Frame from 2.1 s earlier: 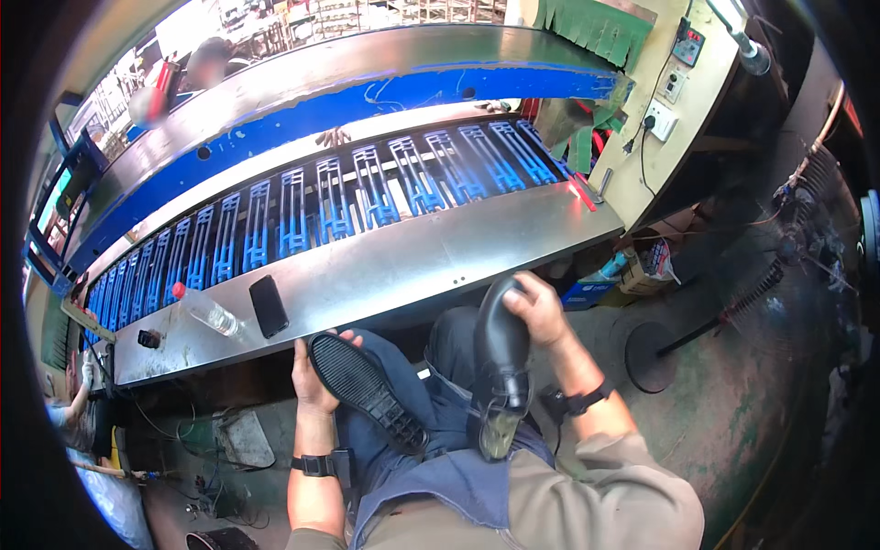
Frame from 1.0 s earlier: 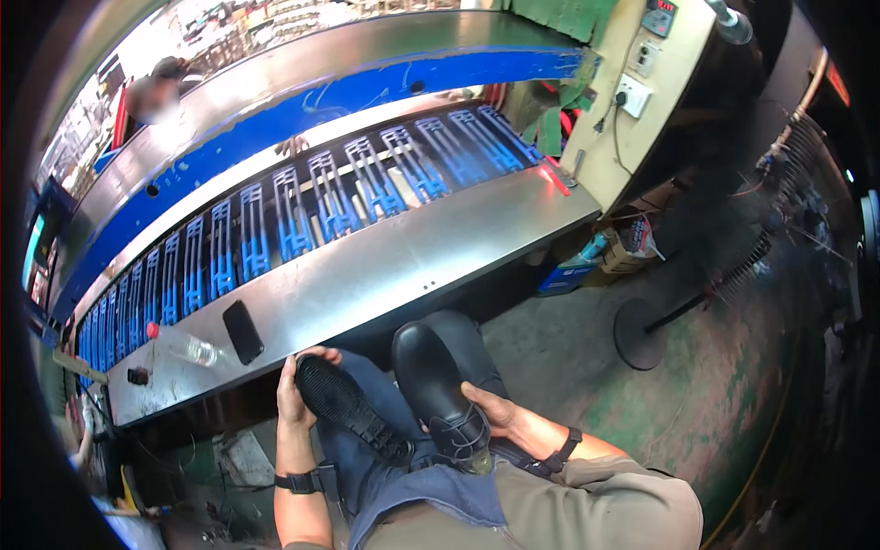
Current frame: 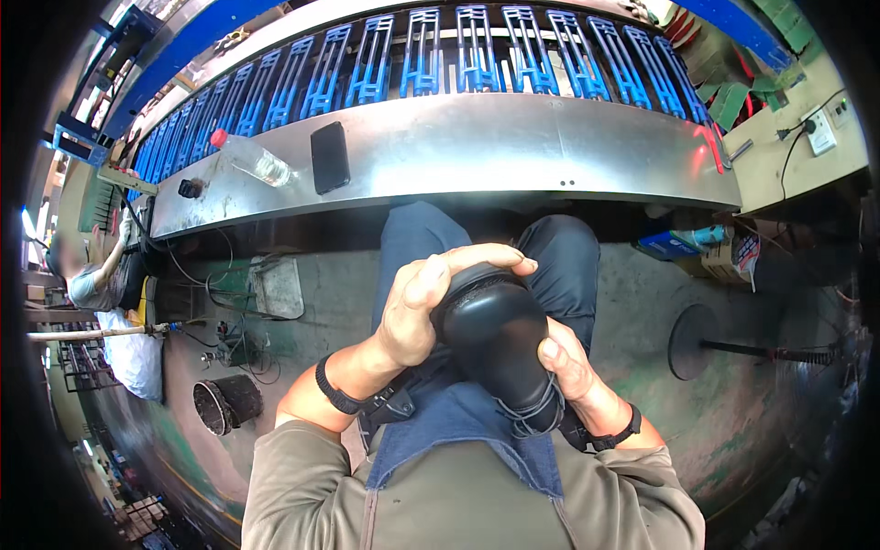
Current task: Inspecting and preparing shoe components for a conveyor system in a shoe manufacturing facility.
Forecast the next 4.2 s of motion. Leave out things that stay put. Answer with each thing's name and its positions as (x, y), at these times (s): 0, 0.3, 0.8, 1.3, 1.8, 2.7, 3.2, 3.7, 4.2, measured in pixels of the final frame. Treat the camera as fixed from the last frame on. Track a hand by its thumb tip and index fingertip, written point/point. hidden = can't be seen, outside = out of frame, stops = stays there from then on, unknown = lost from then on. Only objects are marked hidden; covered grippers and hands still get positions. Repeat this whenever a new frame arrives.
black leather lace-up shoe on a last: (500, 344) (502, 344) (508, 347) (516, 342) (523, 341) (587, 325) (563, 314) (556, 323) (500, 287)
black rubber shoe sole: (461, 286) (462, 284) (470, 290) (462, 315) (482, 295) (553, 280) (523, 248) (516, 264) (536, 237)
left hand: (430, 261)/(511, 259) (429, 267)/(510, 256) (442, 279)/(521, 261) (497, 357)/(509, 262) (522, 328)/(496, 245) (576, 329)/(591, 225) (567, 281)/(570, 197) (552, 284)/(553, 221) (517, 274)/(489, 219)
right hand: (544, 346)/(498, 314) (547, 338)/(496, 317) (552, 339)/(500, 317) (555, 334)/(500, 326) (552, 331)/(506, 324) (603, 286)/(544, 304) (592, 293)/(521, 304) (585, 304)/(521, 308) (519, 305)/(525, 279)

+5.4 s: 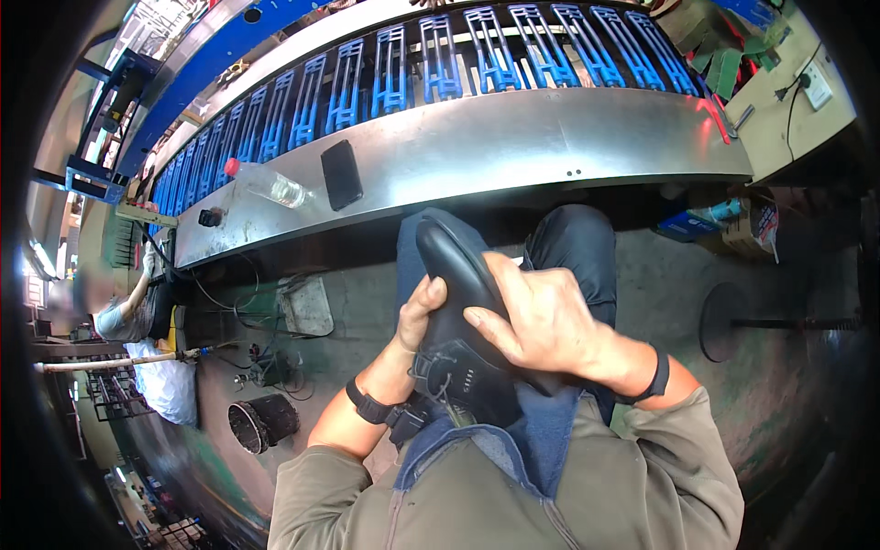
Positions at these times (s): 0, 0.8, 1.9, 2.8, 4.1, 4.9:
black leather lace-up shoe on a last: (461, 330) (508, 265) (510, 212) (532, 283) (481, 280) (516, 280)
black rubber shoe sole: (492, 286) (508, 304) (511, 232) (532, 324) hidden hidden
left hand: (435, 280)/(478, 264) (473, 312)/(469, 248) (512, 238)/(495, 204) (480, 282)/(516, 240) (476, 286)/(441, 215) (522, 240)/(505, 198)
right hand: (474, 316)/(488, 256) (491, 247)/(495, 187) (521, 242)/(534, 211) (577, 272)/(524, 272) (523, 382)/(522, 271) (527, 236)/(523, 190)

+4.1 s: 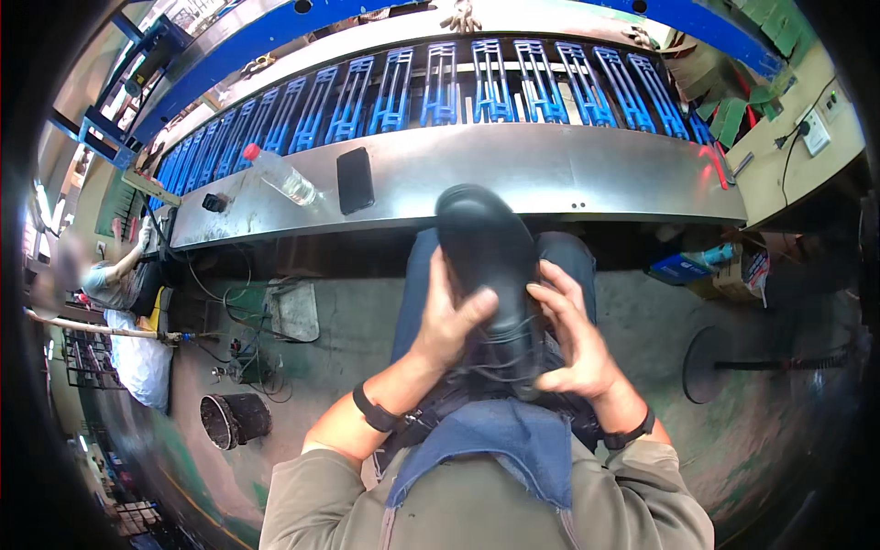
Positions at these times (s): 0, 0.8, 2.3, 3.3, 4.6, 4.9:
black leather lace-up shoe on a last: (495, 286) (524, 290) (500, 295) (565, 315) (379, 76) (382, 77)
left hand: (493, 288)/(461, 224) (532, 256)/(518, 217) (505, 274)/(483, 242) (526, 330)/(558, 279) (380, 80)/(361, 80) (471, 146)/(469, 113)
right hand: (528, 388)/(533, 282) (537, 252)/(535, 211) (514, 288)/(531, 251) (621, 290)/(589, 292) (684, 155)/(687, 154) (672, 106)/(689, 108)

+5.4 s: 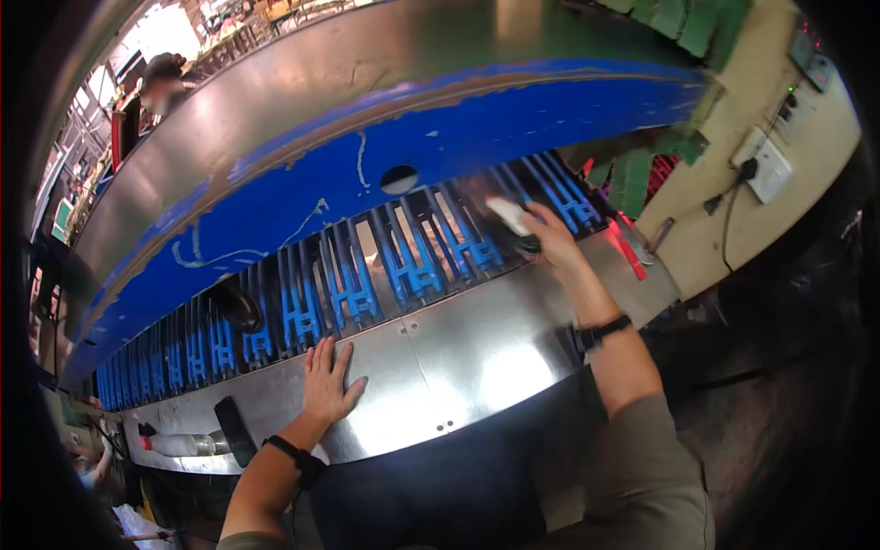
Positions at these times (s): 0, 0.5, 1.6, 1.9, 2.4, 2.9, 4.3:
black leather lace-up shoe on a last: (506, 220) (506, 344) (506, 344) (506, 330) outside (479, 548) outside
black rubber shoe sole: hidden (632, 8) (359, 409) (360, 508) (364, 499) (364, 511) (388, 518)
left hand: (363, 381)/(346, 344) (379, 378)/(356, 346) (302, 472)/(321, 436) (346, 527)/(335, 509) (294, 482)/(306, 477) (255, 519)/(291, 521) outside
right hand: (524, 214)/(519, 211) (606, 295)/(605, 285) (458, 540)/(453, 521) (554, 374)/(573, 345) outside/(494, 538) (500, 545)/(459, 544) outside

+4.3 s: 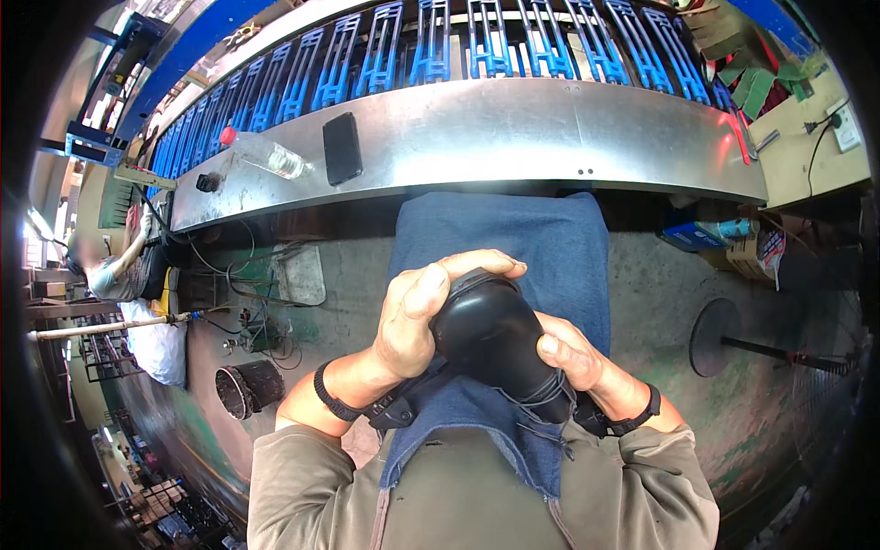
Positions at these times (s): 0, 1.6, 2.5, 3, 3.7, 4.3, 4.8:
black leather lace-up shoe on a last: (500, 344) (569, 319) (443, 307) (460, 321) (458, 325) (473, 309) (502, 266)
black rubber shoe sole: (461, 286) (543, 258) (517, 307) (521, 329) (502, 316) (465, 377) (505, 324)
left hand: (430, 270)/(505, 267) (533, 303)/(530, 229) (404, 261)/(462, 237) (447, 244)/(429, 186) (414, 240)/(468, 235) (443, 235)/(467, 233) (509, 322)/(516, 282)
right hand: (542, 344)/(489, 318) (608, 284)/(530, 298) (465, 287)/(490, 242) (462, 264)/(463, 213) (499, 386)/(510, 326) (485, 345)/(469, 328) (505, 234)/(512, 199)

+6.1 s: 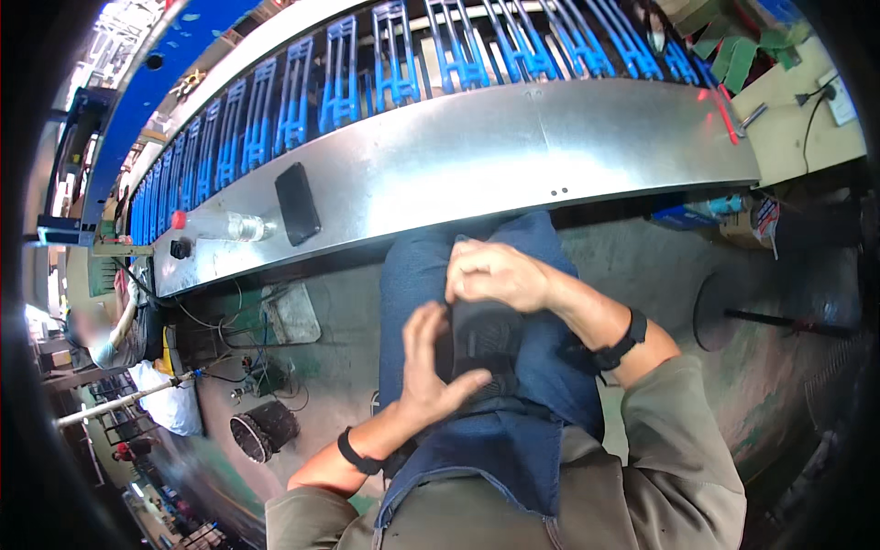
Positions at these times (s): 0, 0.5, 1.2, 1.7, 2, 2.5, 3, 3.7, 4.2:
black leather lace-up shoe on a last: (484, 316) (502, 393) (476, 353) (467, 344) (433, 340) (565, 356) (569, 268) (313, 86) (346, 31)
black rubber shoe sole: (485, 351) (458, 404) hidden hidden hidden hidden hidden hidden hidden
black leather lace-up shoe on a last: (652, 25) (652, 25) (652, 25) hidden hidden hidden hidden (637, 23) (662, 85)
left hand: (490, 372)/(440, 304) (461, 393)/(415, 320) (474, 316)/(451, 258) (468, 309)/(441, 270) (370, 309)/(426, 285) (509, 389)/(528, 328) (533, 325)/(523, 261) (331, 105)/(301, 85) (480, 131)/(485, 71)
right hand: (455, 287)/(454, 292) (561, 272)/(523, 248) (479, 316)/(472, 251) (474, 309)/(496, 258) (505, 361)/(515, 291) (614, 311)/(582, 316) (628, 233)/(582, 243) (626, 38)/(656, 29) (703, 107)/(689, 104)

